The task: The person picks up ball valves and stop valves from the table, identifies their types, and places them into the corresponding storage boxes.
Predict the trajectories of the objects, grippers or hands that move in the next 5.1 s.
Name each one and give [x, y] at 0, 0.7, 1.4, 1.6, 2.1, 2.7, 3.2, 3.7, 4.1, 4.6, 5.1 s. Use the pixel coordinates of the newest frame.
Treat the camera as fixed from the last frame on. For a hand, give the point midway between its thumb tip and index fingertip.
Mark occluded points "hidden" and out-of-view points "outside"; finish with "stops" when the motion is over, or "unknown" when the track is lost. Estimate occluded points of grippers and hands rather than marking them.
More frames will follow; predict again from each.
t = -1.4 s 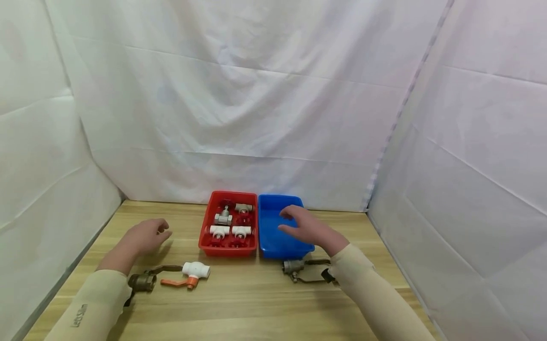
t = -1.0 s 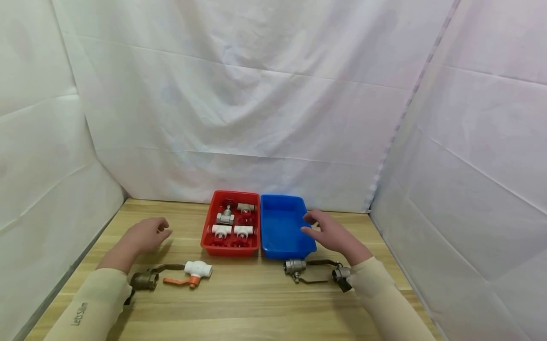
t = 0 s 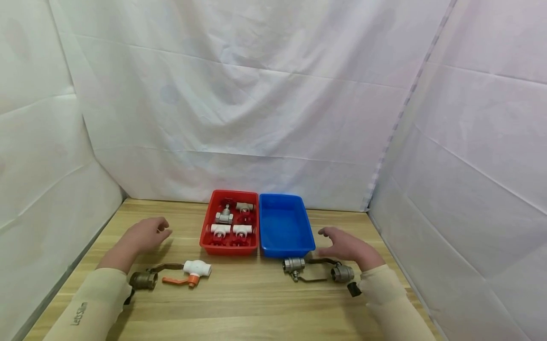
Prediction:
silver ball valve with dark lever: [338, 271] [338, 271] [333, 265] [334, 265] [335, 264] [340, 254] [341, 241] [339, 231] [335, 225] [329, 221] [323, 213]
right hand: [317, 244] [332, 271] [333, 276] [333, 276] [333, 273] [341, 265] [339, 251] [335, 237] [330, 227] [323, 220] [315, 214]

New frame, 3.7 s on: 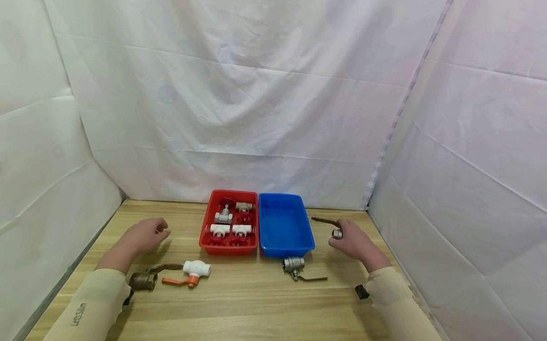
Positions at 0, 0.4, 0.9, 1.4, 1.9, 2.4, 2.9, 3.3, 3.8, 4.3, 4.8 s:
silver ball valve with dark lever: [337, 230] [332, 224] [326, 219] [319, 212] [313, 204] [307, 199] [300, 197] [295, 193] [293, 191] [292, 192] [288, 195]
right hand: [335, 236] [329, 226] [322, 219] [314, 213] [309, 205] [302, 201] [295, 199] [291, 195] [288, 193] [287, 196] [285, 198]

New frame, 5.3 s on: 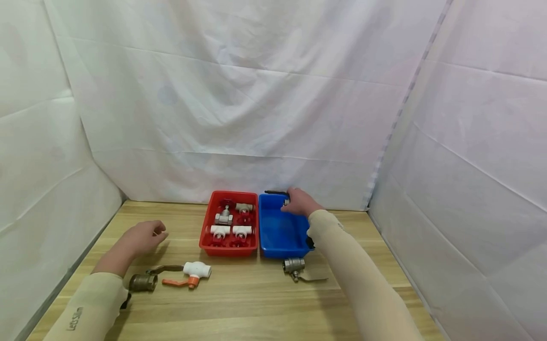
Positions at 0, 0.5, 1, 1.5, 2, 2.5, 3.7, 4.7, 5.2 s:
silver ball valve with dark lever: [286, 198] [285, 201] [282, 203] [282, 204] [282, 206] [282, 208] [286, 214] stops
left hand: [162, 235] [162, 236] [162, 236] [162, 236] [161, 236] [161, 236] [164, 237] [167, 239] [176, 240]
right hand: [284, 202] [283, 205] [279, 209] [281, 214] [281, 217] [282, 219] [293, 205] [329, 225] [333, 228]

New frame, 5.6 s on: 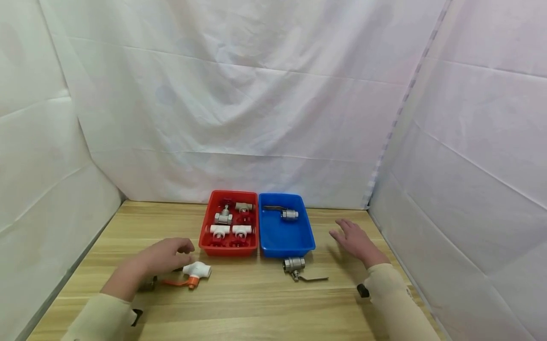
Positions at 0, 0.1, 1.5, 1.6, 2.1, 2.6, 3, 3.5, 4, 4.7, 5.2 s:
white ball valve with orange lever: [194, 274] [194, 274] [201, 274] [201, 274] [204, 276] [208, 276] [212, 272] [222, 261] [237, 246] [256, 228] [267, 223]
left hand: [192, 259] [194, 262] [207, 280] [207, 280] [209, 282] [215, 284] [219, 276] [229, 266] [243, 253] [262, 234] [274, 229]

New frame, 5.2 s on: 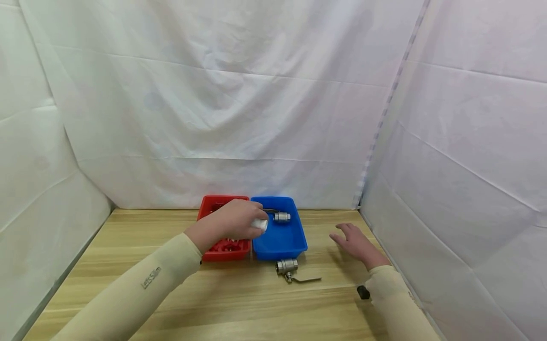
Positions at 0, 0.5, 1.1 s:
white ball valve with orange lever: [259, 224] [267, 217] [275, 207]
left hand: [266, 230] [272, 222] [281, 212]

